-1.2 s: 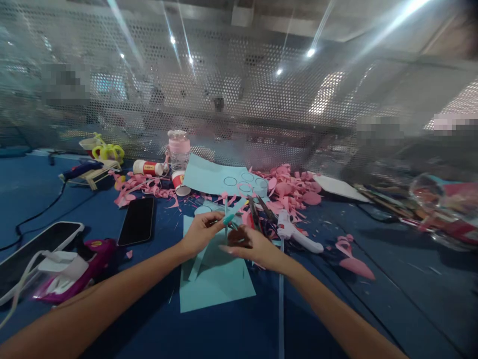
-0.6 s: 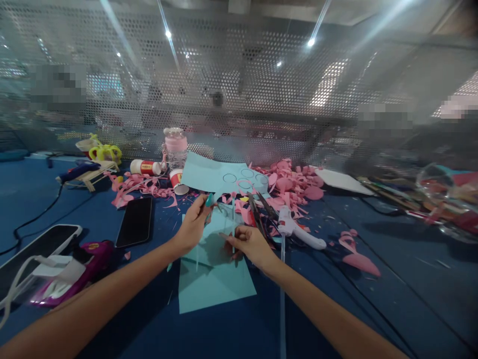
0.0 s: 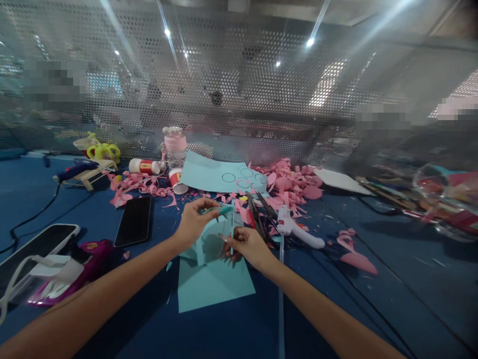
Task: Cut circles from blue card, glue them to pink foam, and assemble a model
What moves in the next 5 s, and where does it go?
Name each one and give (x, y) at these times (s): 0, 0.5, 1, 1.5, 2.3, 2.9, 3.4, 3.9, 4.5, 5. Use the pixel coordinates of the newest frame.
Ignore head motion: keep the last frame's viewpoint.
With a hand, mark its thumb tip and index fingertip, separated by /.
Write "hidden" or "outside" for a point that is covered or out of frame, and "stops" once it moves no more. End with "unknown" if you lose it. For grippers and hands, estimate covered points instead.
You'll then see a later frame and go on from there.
left hand: (223, 209)/(219, 208) (224, 209)/(218, 210) (224, 209)/(217, 210) (222, 209)/(219, 206) (226, 205)/(221, 200) (227, 207)/(224, 189) (226, 211)/(224, 188) (228, 211)/(225, 189) (229, 210)/(226, 190) (224, 208)/(224, 186)
right hand: (221, 239)/(230, 243) (220, 240)/(228, 244) (218, 241)/(228, 245) (219, 240)/(228, 245) (215, 245)/(224, 250) (215, 245)/(227, 248) (215, 246)/(227, 248) (215, 247)/(226, 249) (213, 248)/(224, 251) (226, 232)/(228, 238)

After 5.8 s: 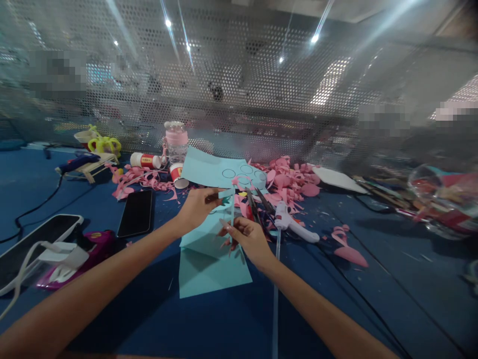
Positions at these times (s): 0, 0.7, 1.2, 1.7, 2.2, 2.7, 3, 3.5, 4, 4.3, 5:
light blue paper stem with pink tip and looped strip: (231, 204) (227, 204) (230, 207) (231, 208) (225, 206) (222, 202) (218, 200) (223, 208) (230, 210) (230, 210) (229, 206)
left hand: (224, 200)/(229, 192) (231, 205)/(228, 188) (235, 211)/(232, 193) (231, 211)/(229, 199) (226, 206)/(224, 192) (222, 204)/(223, 189) (218, 203)/(222, 184) (225, 209)/(225, 196) (234, 215)/(233, 202) (234, 215)/(235, 203) (225, 210)/(231, 193)
right hand: (225, 226)/(225, 232) (226, 224)/(223, 221) (252, 204)/(251, 206) (248, 209)/(248, 212) (245, 248)/(240, 207) (273, 194)/(241, 214) (259, 198)/(241, 214) (236, 224)/(240, 234) (226, 220)/(234, 220) (225, 220)/(227, 221) (227, 219)/(231, 225)

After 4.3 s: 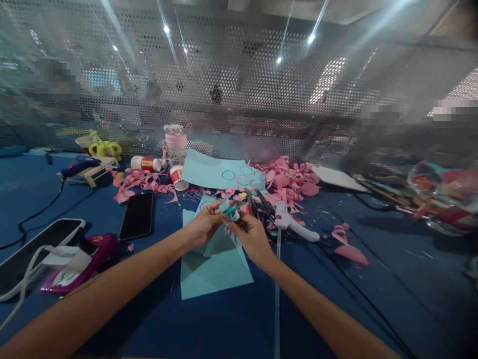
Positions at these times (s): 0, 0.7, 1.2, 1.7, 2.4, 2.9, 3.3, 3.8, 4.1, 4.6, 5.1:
light blue paper stem with pink tip and looped strip: (229, 210) (229, 207) (232, 211) (233, 214) (228, 209) (227, 209) (219, 204) stops
white hot glue gun with long glue stick: (286, 219) (286, 219) (286, 219) (286, 219) (286, 219) (286, 219) (286, 219) (285, 219) (283, 217) (291, 198) (254, 215)
left hand: (234, 216)/(234, 204) (225, 211)/(230, 194) (236, 216)/(230, 206) (237, 221)/(229, 200) (233, 213)/(226, 215) (233, 217)/(225, 216) (227, 208)/(222, 211) (228, 214)/(222, 215) stops
right hand: (225, 221)/(227, 222) (227, 220)/(231, 226) (225, 222)/(227, 225) (226, 224)/(229, 226) (223, 225)/(224, 225) (223, 226)/(223, 225) (248, 222)/(246, 209) (302, 235)/(301, 220) (293, 228)/(287, 216) (283, 209)/(282, 207) (254, 225)/(252, 224)

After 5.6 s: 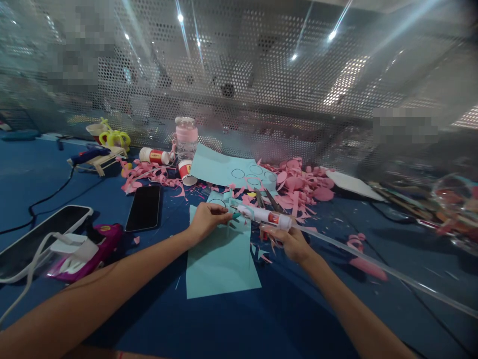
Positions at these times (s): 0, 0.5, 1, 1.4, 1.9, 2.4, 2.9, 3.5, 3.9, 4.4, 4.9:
white hot glue gun with long glue stick: (269, 217) (269, 218) (269, 219) (270, 218) (271, 217) (269, 216) (268, 215) (304, 219) (300, 229) stops
left hand: (236, 216)/(229, 216) (236, 217)/(229, 216) (236, 218)/(229, 216) (236, 219)/(229, 216) (236, 220)/(228, 216) (236, 220)/(229, 216) (236, 220)/(230, 215) (234, 213)/(229, 210) (240, 212)/(234, 209) (237, 211)/(233, 206) (237, 207)/(229, 190)
right hand: (263, 227)/(260, 226) (263, 227)/(262, 229) (263, 228)/(260, 227) (265, 228)/(261, 227) (265, 226)/(261, 228) (263, 225)/(261, 228) (263, 224)/(261, 227) (311, 228)/(308, 223) (257, 228)/(257, 214) (228, 227)/(232, 233) (227, 229)/(231, 233)

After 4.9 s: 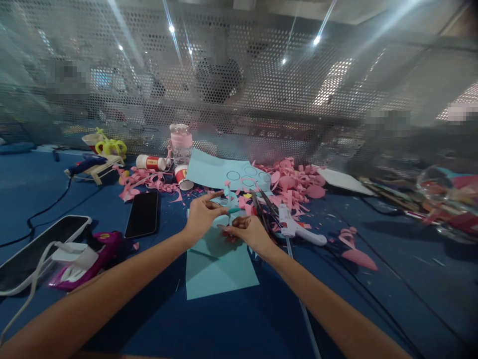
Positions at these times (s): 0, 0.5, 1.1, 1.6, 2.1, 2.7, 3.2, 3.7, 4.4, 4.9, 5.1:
left hand: (231, 208)/(224, 192) (231, 208)/(223, 192) (233, 206)/(224, 194) (230, 204)/(222, 191) (232, 206)/(221, 189) (231, 204)/(223, 189) (228, 207)/(228, 186) (223, 205)/(224, 193) (234, 206)/(236, 202) (237, 212)/(234, 205) (235, 211)/(230, 202)
right hand: (222, 229)/(228, 233) (223, 228)/(227, 235) (223, 230)/(229, 235) (221, 233)/(230, 236) (220, 231)/(225, 236) (222, 224)/(225, 231) (236, 213)/(236, 217) (225, 223)/(226, 219) (228, 218)/(226, 217) (225, 221)/(224, 221) (223, 222)/(223, 224)

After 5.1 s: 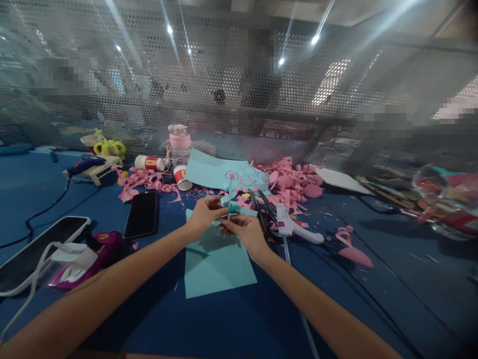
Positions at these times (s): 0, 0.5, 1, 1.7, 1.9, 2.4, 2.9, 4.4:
light blue paper stem with pink tip and looped strip: (231, 204) (226, 202) (226, 203) (227, 203) (229, 203) (221, 199) (224, 203) (227, 206)
white hot glue gun with long glue stick: (289, 224) (289, 224) (289, 224) (289, 224) (289, 224) (287, 224) (295, 209) (259, 214)
left hand: (233, 211)/(228, 202) (230, 206)/(225, 198) (229, 206)/(222, 198) (230, 209)/(221, 200) (231, 207)/(228, 211) (223, 204)/(220, 207) (229, 214)/(224, 209) (231, 218)/(226, 213)
right hand: (221, 221)/(221, 223) (232, 213)/(229, 209) (235, 210)/(231, 211) (224, 220)/(227, 220) (227, 218)/(229, 217) (292, 236)/(292, 213) (303, 221)/(304, 213) (251, 224)/(255, 233)

